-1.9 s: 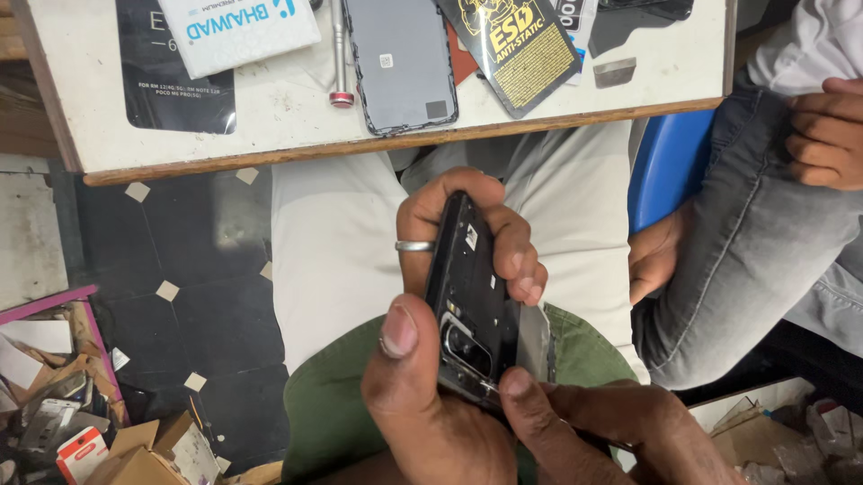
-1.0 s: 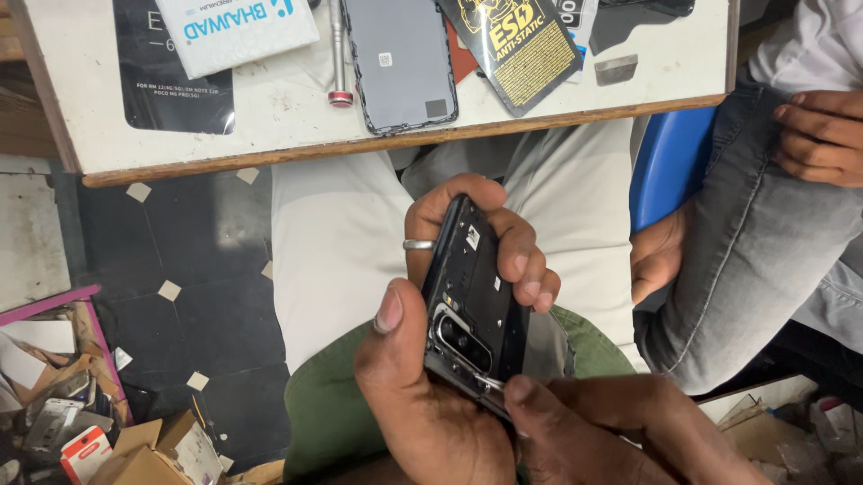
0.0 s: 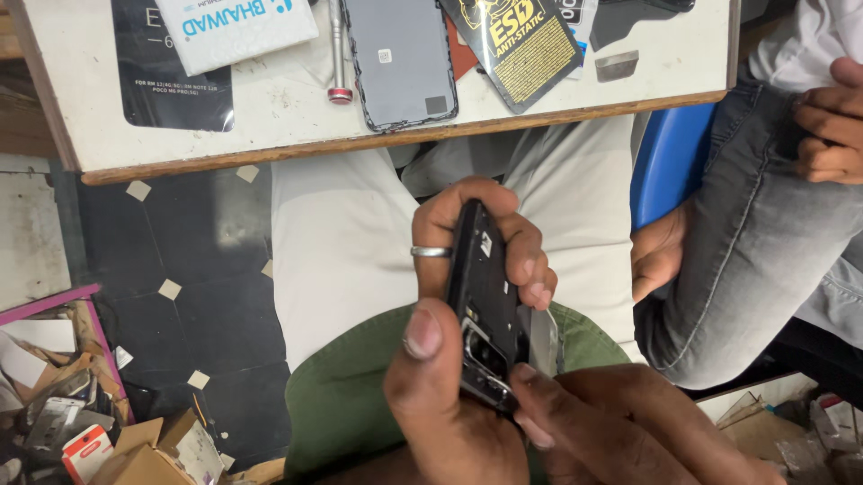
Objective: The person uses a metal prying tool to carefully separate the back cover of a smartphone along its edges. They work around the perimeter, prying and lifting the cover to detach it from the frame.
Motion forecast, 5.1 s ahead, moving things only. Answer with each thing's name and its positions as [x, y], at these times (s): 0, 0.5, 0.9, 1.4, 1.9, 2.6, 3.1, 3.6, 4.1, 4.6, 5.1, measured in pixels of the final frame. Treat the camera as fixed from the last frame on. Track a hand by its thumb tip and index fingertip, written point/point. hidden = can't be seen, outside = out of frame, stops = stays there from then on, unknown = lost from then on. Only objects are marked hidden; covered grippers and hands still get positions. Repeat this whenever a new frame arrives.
black smartphone without back cover: [496, 317] [506, 326] [508, 331] [502, 319] [502, 326] [500, 325] [519, 355] [530, 366] [531, 362] [520, 353] [496, 340]
thin metal prying tool: [504, 385] [502, 395] [507, 405] hidden hidden hidden hidden hidden hidden hidden [584, 404]
left hand: [426, 296]/[504, 182] [444, 316]/[514, 213] [454, 304]/[537, 195] [432, 311]/[507, 210] [433, 324]/[510, 212] [425, 316]/[505, 215] [405, 278]/[517, 218] [434, 259]/[548, 225] [436, 253]/[551, 226] [419, 260]/[531, 215] [395, 271]/[511, 215]
right hand: [540, 414]/[533, 375] [532, 396]/[548, 443] [551, 444]/[528, 395] [540, 450]/[527, 398] [490, 398]/[507, 355] [463, 362]/[510, 340] [626, 342]/[611, 321] [845, 351]/[762, 341] [719, 308]/[744, 277] [532, 386]/[520, 306] [556, 445]/[532, 394]

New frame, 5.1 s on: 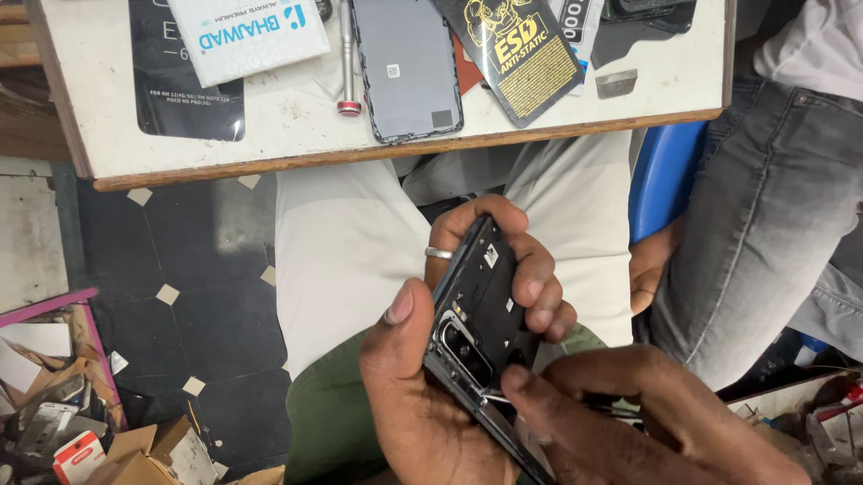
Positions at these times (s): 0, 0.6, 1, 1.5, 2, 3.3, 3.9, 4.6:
black smartphone without back cover: [494, 344] [479, 335] [467, 349] [472, 355] [474, 350] [484, 356] [495, 355] [549, 365]
thin metal prying tool: [580, 408] [539, 424] [517, 426] [492, 427] [485, 423] hidden hidden hidden
left hand: [396, 276]/[508, 222] [385, 317]/[475, 225] [356, 331]/[461, 208] [367, 324]/[487, 225] [370, 332]/[484, 224] [403, 320]/[507, 238] [428, 332]/[514, 236] [567, 267]/[606, 241]
right hand: [552, 449]/[529, 398] [516, 449]/[517, 412] [498, 425]/[500, 433] [541, 454]/[553, 430] [522, 460]/[536, 433] [552, 461]/[551, 407] [537, 436]/[549, 372] [649, 361]/[646, 384]

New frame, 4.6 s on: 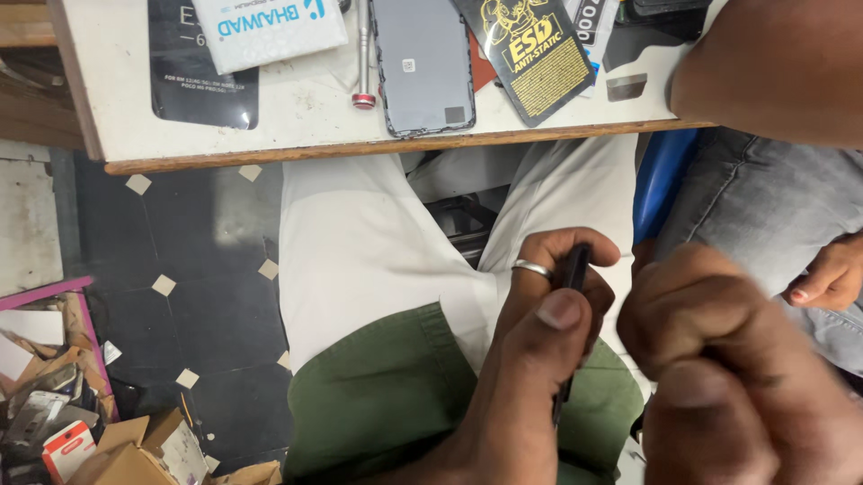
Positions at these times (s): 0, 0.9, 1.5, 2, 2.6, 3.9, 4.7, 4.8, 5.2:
black smartphone without back cover: [569, 350] [532, 358] [522, 345] [540, 345] [536, 352] [518, 334] [538, 351] [544, 356] [551, 400]
thin metal prying tool: hidden [565, 366] [524, 381] hidden hidden hidden [631, 438] [627, 432] [612, 407]
left hand: [595, 251]/[622, 233] [488, 264]/[570, 245] [493, 285]/[543, 241] [506, 317]/[575, 248] [490, 313]/[566, 250] [498, 358]/[530, 236] [484, 263]/[578, 243] [510, 230]/[586, 255] [454, 316]/[584, 330]
right hand: [669, 345]/[662, 369] [571, 407]/[573, 359] [578, 402]/[580, 378] [568, 433]/[575, 378] [587, 428]/[588, 408] [548, 411]/[532, 377] [556, 415]/[578, 387] [561, 402]/[592, 387] [755, 194]/[744, 254]

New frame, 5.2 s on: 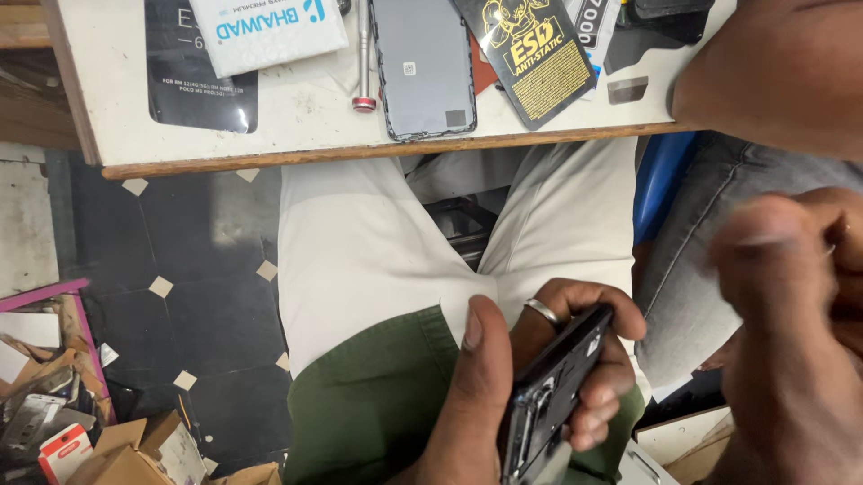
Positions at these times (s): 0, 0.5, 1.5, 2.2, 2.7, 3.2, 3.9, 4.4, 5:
black smartphone without back cover: [553, 404] [543, 425] [541, 432] [541, 433] [539, 431] [546, 407] [496, 363] [491, 359] [504, 366]
thin metal prying tool: [615, 413] [594, 379] [583, 386] [590, 398] [588, 391] [635, 325] [572, 404] [495, 401] [528, 393]
left hand: [456, 320]/[585, 333] [471, 277]/[622, 350] [501, 282]/[609, 358] [511, 286]/[600, 357] [507, 285]/[584, 366] [508, 273]/[594, 314] [410, 308]/[515, 254] [411, 319]/[497, 239] [426, 338]/[532, 258]
right hand: [760, 198]/[748, 258] [601, 383]/[598, 352] [552, 370]/[555, 335] [561, 383]/[583, 347] [566, 379]/[578, 348] [623, 335]/[609, 300] [560, 455]/[539, 402] [543, 446]/[535, 396] [515, 354]/[509, 328]

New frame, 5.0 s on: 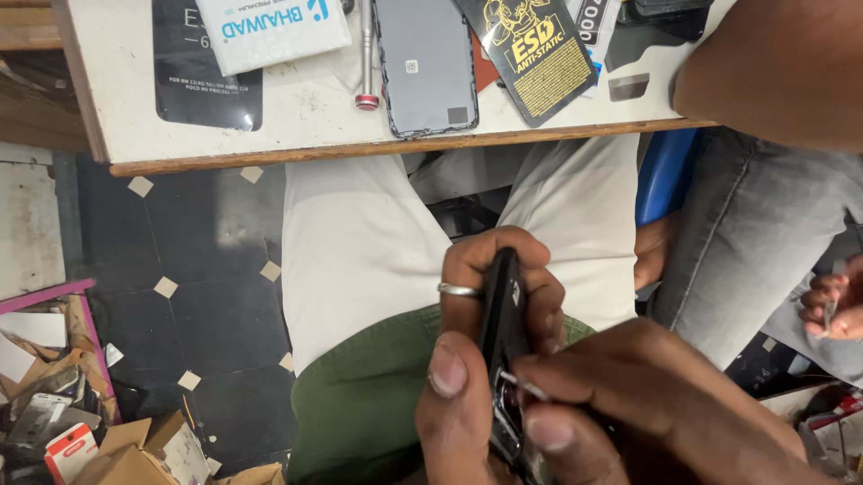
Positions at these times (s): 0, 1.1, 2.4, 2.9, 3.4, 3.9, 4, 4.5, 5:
black smartphone without back cover: [507, 361] [522, 408] [513, 404] [478, 362] [457, 334] [481, 411] [545, 426] [565, 405] [494, 353]
left hand: [429, 331]/[536, 254] [486, 224]/[617, 283] [401, 245]/[589, 284] [368, 211]/[525, 243] [331, 172]/[510, 221] [345, 215]/[513, 250] [492, 291]/[564, 295] [550, 320]/[622, 364] [481, 231]/[571, 297]
right hand: [518, 350]/[513, 324] [711, 245]/[652, 241] [696, 278]/[685, 249] [540, 333]/[552, 254] [555, 451]/[565, 400] [670, 363]/[608, 373] [679, 373]/[623, 383] [642, 349]/[603, 357] [576, 316]/[554, 295]

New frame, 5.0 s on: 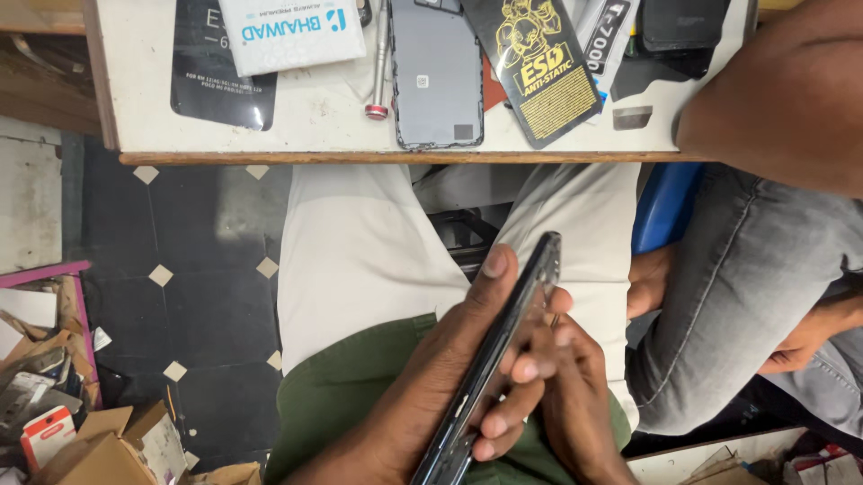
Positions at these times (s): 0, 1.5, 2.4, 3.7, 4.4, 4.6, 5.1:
thin metal prying tool: hidden [549, 373] [565, 378] [556, 375] [566, 371] [570, 376] [568, 366]
left hand: [488, 249]/[569, 316] [496, 272]/[543, 301] [501, 268]/[539, 304] [483, 270]/[540, 292] [499, 283]/[538, 311] [490, 272]/[539, 300] [498, 279]/[539, 304]
right hand: [571, 336]/[550, 313] [575, 396]/[567, 357] [573, 385]/[569, 338] [558, 381]/[556, 347] [574, 375]/[571, 333] [559, 374]/[577, 350] [558, 364]/[568, 328]

